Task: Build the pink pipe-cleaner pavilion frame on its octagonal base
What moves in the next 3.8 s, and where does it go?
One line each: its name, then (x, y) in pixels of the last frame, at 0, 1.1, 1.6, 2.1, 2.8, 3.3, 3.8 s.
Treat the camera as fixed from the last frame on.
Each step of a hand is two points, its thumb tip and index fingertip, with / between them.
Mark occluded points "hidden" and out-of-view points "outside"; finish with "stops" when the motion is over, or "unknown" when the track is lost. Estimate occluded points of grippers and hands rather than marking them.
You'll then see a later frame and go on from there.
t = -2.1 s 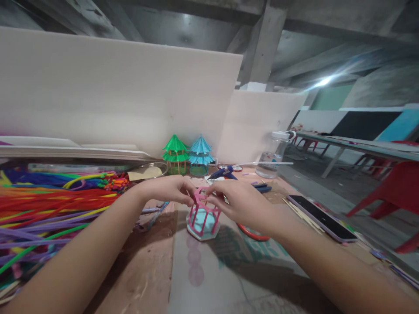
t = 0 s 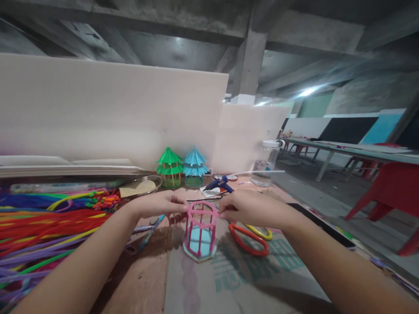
long pink pipe cleaner: hidden (254, 236) (255, 233) (250, 234) (270, 203) (273, 196) (277, 190)
dark blue hot glue gun: (219, 184) (219, 184) (219, 184) (220, 185) (241, 171) (237, 188) (235, 193)
left hand: (196, 212)/(185, 223) (195, 210)/(183, 219) (189, 202)/(181, 212) (200, 203)/(206, 204) (203, 208)/(203, 212) (200, 202)/(201, 207) (200, 202)/(200, 206)
right hand: (224, 214)/(225, 223) (234, 200)/(240, 207) (233, 188)/(229, 183) (227, 191)/(223, 186) (238, 183)/(235, 184) (237, 199)/(240, 203) (237, 200)/(245, 209)

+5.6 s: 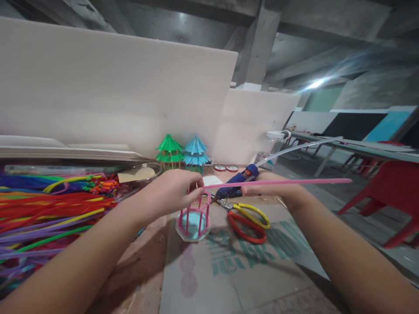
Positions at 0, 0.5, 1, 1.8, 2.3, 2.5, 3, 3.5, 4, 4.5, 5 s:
pink pipe-cleaner pavilion frame on octagonal base: (193, 216) (194, 216) (193, 216) (192, 217) (192, 218) (192, 217) (194, 216) (196, 210) stops
long pink pipe cleaner: (278, 182) (272, 184) (276, 191) (274, 200) (271, 230) (254, 246) (256, 247) (216, 205) (215, 198) (215, 199) (216, 201)
dark blue hot glue gun: hidden (241, 169) (222, 171) stops
left hand: (200, 190)/(198, 194) (199, 190)/(198, 194) (198, 193)/(198, 197) (197, 193)/(199, 198) (199, 192)/(201, 195) (180, 176)/(186, 177) (189, 230)/(193, 199) (192, 225)/(195, 208) (191, 222)/(195, 204) (188, 222)/(195, 207) (188, 222)/(193, 206)

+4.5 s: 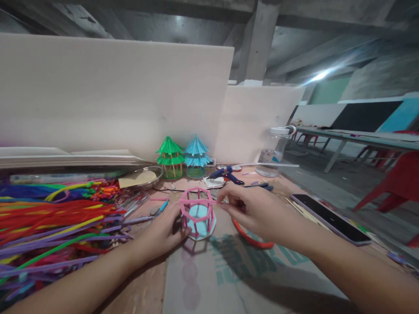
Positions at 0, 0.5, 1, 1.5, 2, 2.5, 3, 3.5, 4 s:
pink pipe-cleaner pavilion frame on octagonal base: (198, 215) (198, 214) (198, 214) (198, 216) (199, 216) (197, 215) (195, 213) (196, 215) (185, 203)
long pink pipe cleaner: (216, 202) (218, 205) (218, 204) (231, 209) (267, 254) (261, 247) (245, 251) (240, 247) (253, 198)
scissors with red and yellow handles: (247, 233) (247, 233) (247, 233) (247, 233) (247, 233) (247, 233) (248, 221) (246, 220) (257, 190)
left hand: (190, 226)/(196, 211) (190, 227)/(195, 210) (190, 228)/(196, 209) (190, 226)/(195, 215) (190, 223)/(196, 208) (188, 219)/(194, 211) (179, 218)/(188, 197) (192, 229)/(191, 194) (185, 208)/(186, 200)
right hand: (225, 205)/(220, 206) (231, 207)/(220, 209) (227, 204)/(222, 208) (225, 199)/(224, 201) (222, 198)/(221, 200) (228, 197)/(230, 201) (247, 213)/(242, 206) (243, 220)/(231, 205) (252, 194)/(244, 187)

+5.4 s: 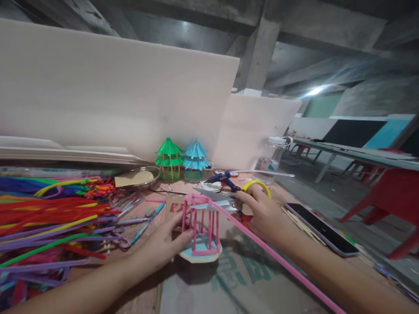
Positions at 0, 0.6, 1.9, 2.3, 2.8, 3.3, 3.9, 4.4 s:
pink pipe-cleaner pavilion frame on octagonal base: (201, 229) (202, 233) (192, 215) (197, 224) stops
long pink pipe cleaner: (267, 249) (268, 255) (251, 189) (258, 206) hidden hidden hidden hidden
scissors with red and yellow handles: (240, 204) (241, 206) (246, 203) (236, 224) (240, 225) (240, 225) hidden hidden
left hand: (197, 231)/(200, 211) (199, 234)/(204, 219) (190, 223)/(190, 199) (192, 235)/(194, 206) (192, 232)/(196, 207) stops
right hand: (234, 208)/(232, 200) (235, 210)/(233, 203) (232, 205)/(232, 195) (231, 223)/(229, 208) (249, 194)/(259, 209) (209, 252)/(197, 189) (215, 232)/(210, 228) (212, 235)/(209, 238)

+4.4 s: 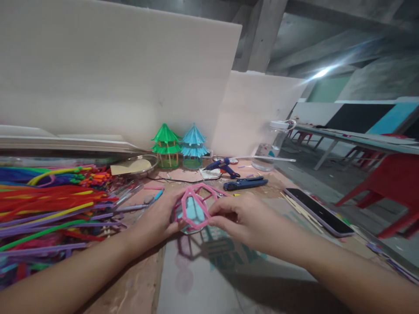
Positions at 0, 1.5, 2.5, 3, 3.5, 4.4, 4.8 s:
pink pipe-cleaner pavilion frame on octagonal base: (196, 208) (187, 198) (183, 193) (180, 191) (177, 190) stops
long pink pipe cleaner: hidden hidden (216, 167) (203, 193) (189, 224) stops
scissors with red and yellow handles: hidden (234, 210) (240, 174) (245, 175) (236, 175) (232, 179) (236, 177)
left hand: (192, 218)/(194, 191) (185, 206)/(180, 181) (180, 199)/(176, 179) (176, 194)/(174, 180) (175, 192)/(168, 174) stops
right hand: (208, 220)/(206, 223) (240, 214)/(235, 205) (225, 176)/(226, 167) (228, 174)/(228, 167) (225, 179)/(228, 171) (223, 182)/(226, 176) (226, 179)/(231, 172)

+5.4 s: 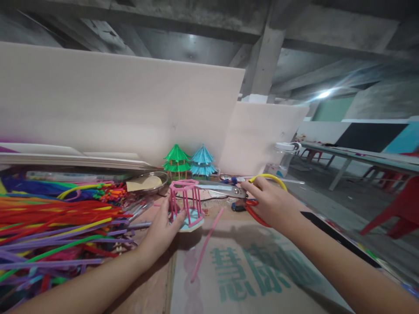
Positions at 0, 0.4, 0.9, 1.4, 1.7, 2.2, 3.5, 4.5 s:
scissors with red and yellow handles: (249, 194) (242, 216) (241, 248) (243, 245) (243, 245) (243, 244) (244, 249) (244, 251)
left hand: (185, 208)/(180, 193) (183, 205)/(179, 195) (182, 209)/(181, 203) (185, 209)/(182, 196) (187, 208)/(182, 193) (187, 210)/(184, 199) stops
right hand: (243, 196)/(241, 190) (240, 210)/(229, 222) (238, 233)/(226, 259) (237, 233)/(230, 254) (237, 233)/(230, 255) (239, 230)/(234, 261) (241, 230)/(226, 263) (239, 224)/(226, 268)

